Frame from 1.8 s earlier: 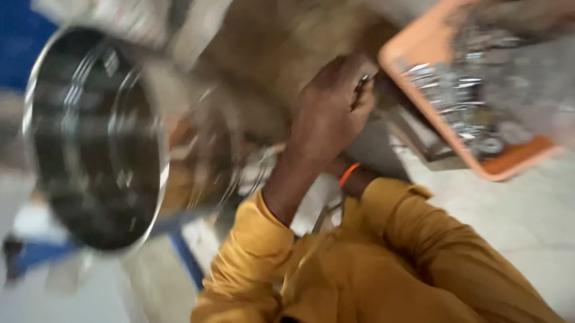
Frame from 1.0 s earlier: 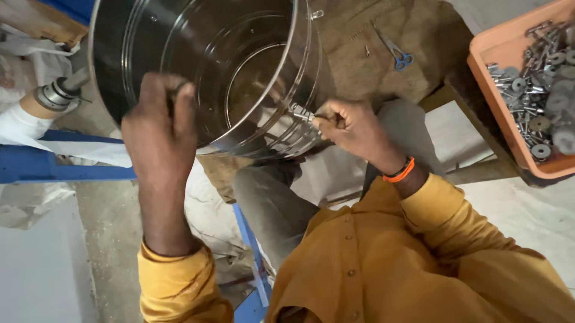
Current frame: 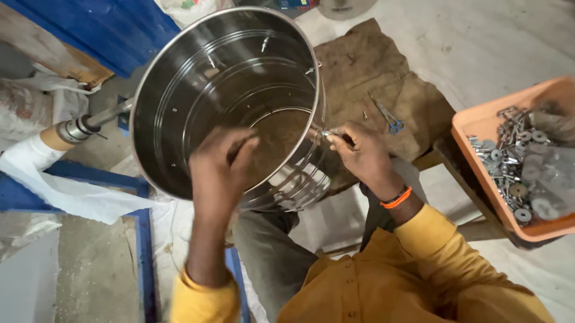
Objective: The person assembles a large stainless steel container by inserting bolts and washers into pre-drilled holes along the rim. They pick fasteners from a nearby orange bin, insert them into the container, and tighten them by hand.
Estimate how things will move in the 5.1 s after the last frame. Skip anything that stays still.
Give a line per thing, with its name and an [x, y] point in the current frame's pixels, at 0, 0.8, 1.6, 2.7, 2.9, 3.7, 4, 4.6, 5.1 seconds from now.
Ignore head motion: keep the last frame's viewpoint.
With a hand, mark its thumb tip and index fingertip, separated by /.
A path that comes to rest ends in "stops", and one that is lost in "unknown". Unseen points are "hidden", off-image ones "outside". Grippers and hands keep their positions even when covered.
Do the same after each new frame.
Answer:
left hand: [254, 141]/[249, 132] [306, 123]/[316, 113] [311, 122]/[320, 112] [316, 119]/[321, 112] [317, 119]/[322, 113] [321, 111]/[325, 109] [316, 123]/[324, 113] [314, 123]/[322, 114] [309, 124]/[318, 111]

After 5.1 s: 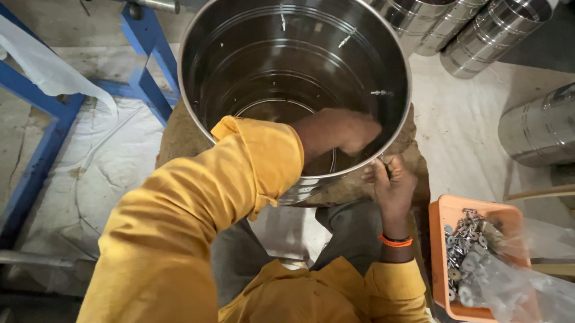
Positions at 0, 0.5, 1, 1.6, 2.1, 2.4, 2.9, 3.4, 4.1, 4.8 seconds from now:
left hand: [360, 145]/[372, 138] [366, 142]/[374, 139] [366, 140]/[372, 139] [369, 142]/[374, 140] [369, 137]/[375, 136] [373, 140]/[377, 138] [372, 141]/[373, 138] [363, 147]/[366, 141] stops

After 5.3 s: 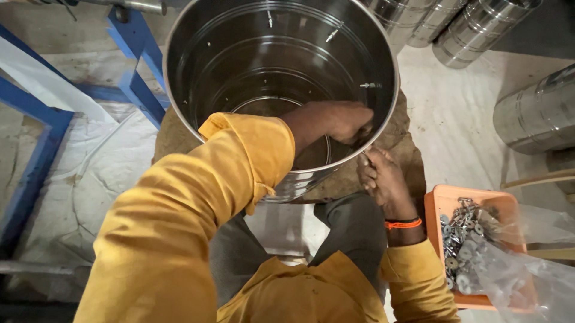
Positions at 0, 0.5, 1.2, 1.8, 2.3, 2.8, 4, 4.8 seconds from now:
large stainless steel container: [281, 85] [281, 85] [281, 85] [281, 85] [267, 93] [284, 89] [255, 79] [255, 79]
steel bolt with washer: [365, 151] [363, 151] [363, 155] [382, 140] [421, 129] hidden hidden hidden
left hand: [355, 142]/[361, 135] [352, 143]/[361, 135] [353, 145]/[361, 139] [311, 135]/[300, 114] [302, 173]/[281, 158] [318, 155]/[298, 145] [343, 179]/[336, 162] [355, 243]/[353, 242]
right hand: [368, 146]/[366, 163] [359, 158]/[373, 156] [361, 152]/[362, 155] [351, 188]/[352, 186] [346, 199]/[362, 173] [463, 230]/[464, 223] [486, 254]/[485, 251] [434, 242]/[432, 234]

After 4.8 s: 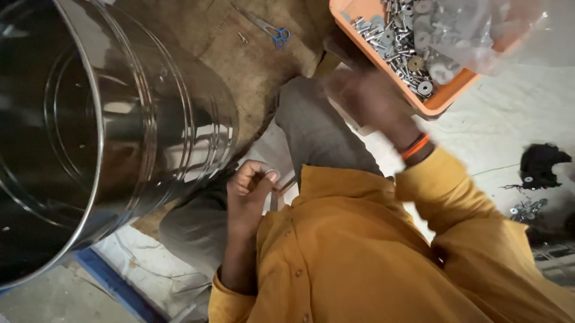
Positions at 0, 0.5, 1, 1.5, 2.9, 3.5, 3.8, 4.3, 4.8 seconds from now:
steel bolt: hidden hidden [295, 146] [273, 164] [264, 172] [261, 171] [251, 169] [236, 201] [248, 171]
flat metal washer: [271, 174] [268, 175] [269, 170] [263, 168] [256, 174] [256, 172] [244, 173] [246, 171] [249, 170]
left hand: [275, 176]/[273, 177] [265, 176]/[274, 176] [266, 170]/[270, 168] [260, 169]/[264, 167] [257, 174]/[258, 176] [256, 175]/[256, 178] [248, 171]/[250, 176] [236, 182]/[237, 183] [243, 177]/[242, 174]
right hand: [332, 93]/[325, 87] [404, 39]/[402, 38] [306, 134]/[302, 129] [281, 171]/[282, 163] [415, 47]/[410, 46] [390, 49]/[397, 40] [297, 145]/[286, 134] [239, 203]/[232, 194] [258, 170]/[255, 169]

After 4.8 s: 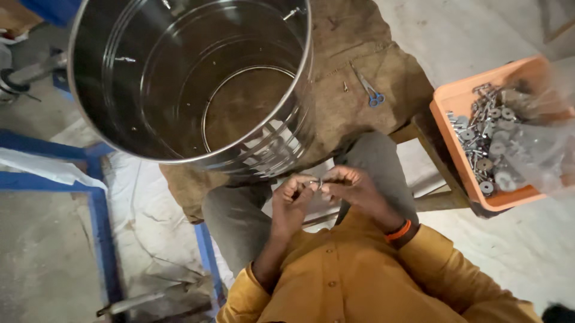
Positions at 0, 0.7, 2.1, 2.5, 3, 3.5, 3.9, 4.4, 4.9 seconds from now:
steel bolt: [319, 183] [319, 82] [314, 87] [310, 91] [316, 91] [320, 91] [321, 92] [317, 93] [317, 94]
flat metal washer: [320, 183] [327, 83] [314, 87] [314, 92] hidden hidden hidden hidden hidden
left hand: [315, 186]/[315, 183] [291, 212]/[291, 203] [260, 83]/[264, 63] [284, 83]/[288, 76] [305, 83]/[311, 72] [305, 84]/[314, 74] [309, 82]/[314, 73] [310, 83]/[313, 72] [310, 78]/[315, 69]
right hand: [326, 187]/[322, 185] [331, 86]/[332, 81] [318, 87]/[317, 89] [323, 93]/[321, 90] [321, 91]/[320, 88] [325, 91]/[322, 89] [322, 93]/[322, 88] [319, 95]/[322, 91] [320, 97]/[320, 86]

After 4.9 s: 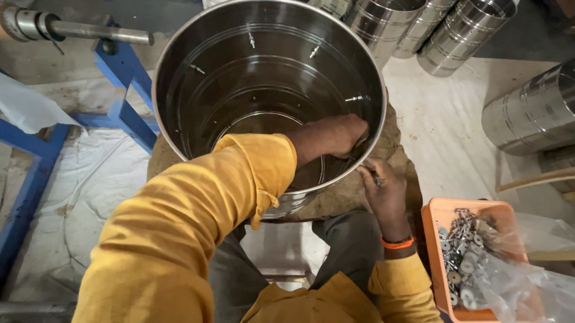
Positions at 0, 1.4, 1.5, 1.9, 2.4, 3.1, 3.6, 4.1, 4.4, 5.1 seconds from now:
left hand: [354, 149]/[359, 144] [342, 152]/[352, 149] [344, 153]/[352, 148] [344, 152]/[354, 147] [349, 150]/[356, 145] [343, 149]/[354, 150] [345, 149]/[355, 145] [343, 149]/[353, 148] [342, 148]/[354, 148] [345, 151]/[355, 150]
right hand: [358, 169]/[363, 160] [361, 166]/[360, 165] [360, 166]/[360, 167] [359, 164]/[354, 163] [360, 163]/[356, 167] [359, 162]/[355, 166] [357, 161]/[356, 176] [359, 165]/[360, 166] stops

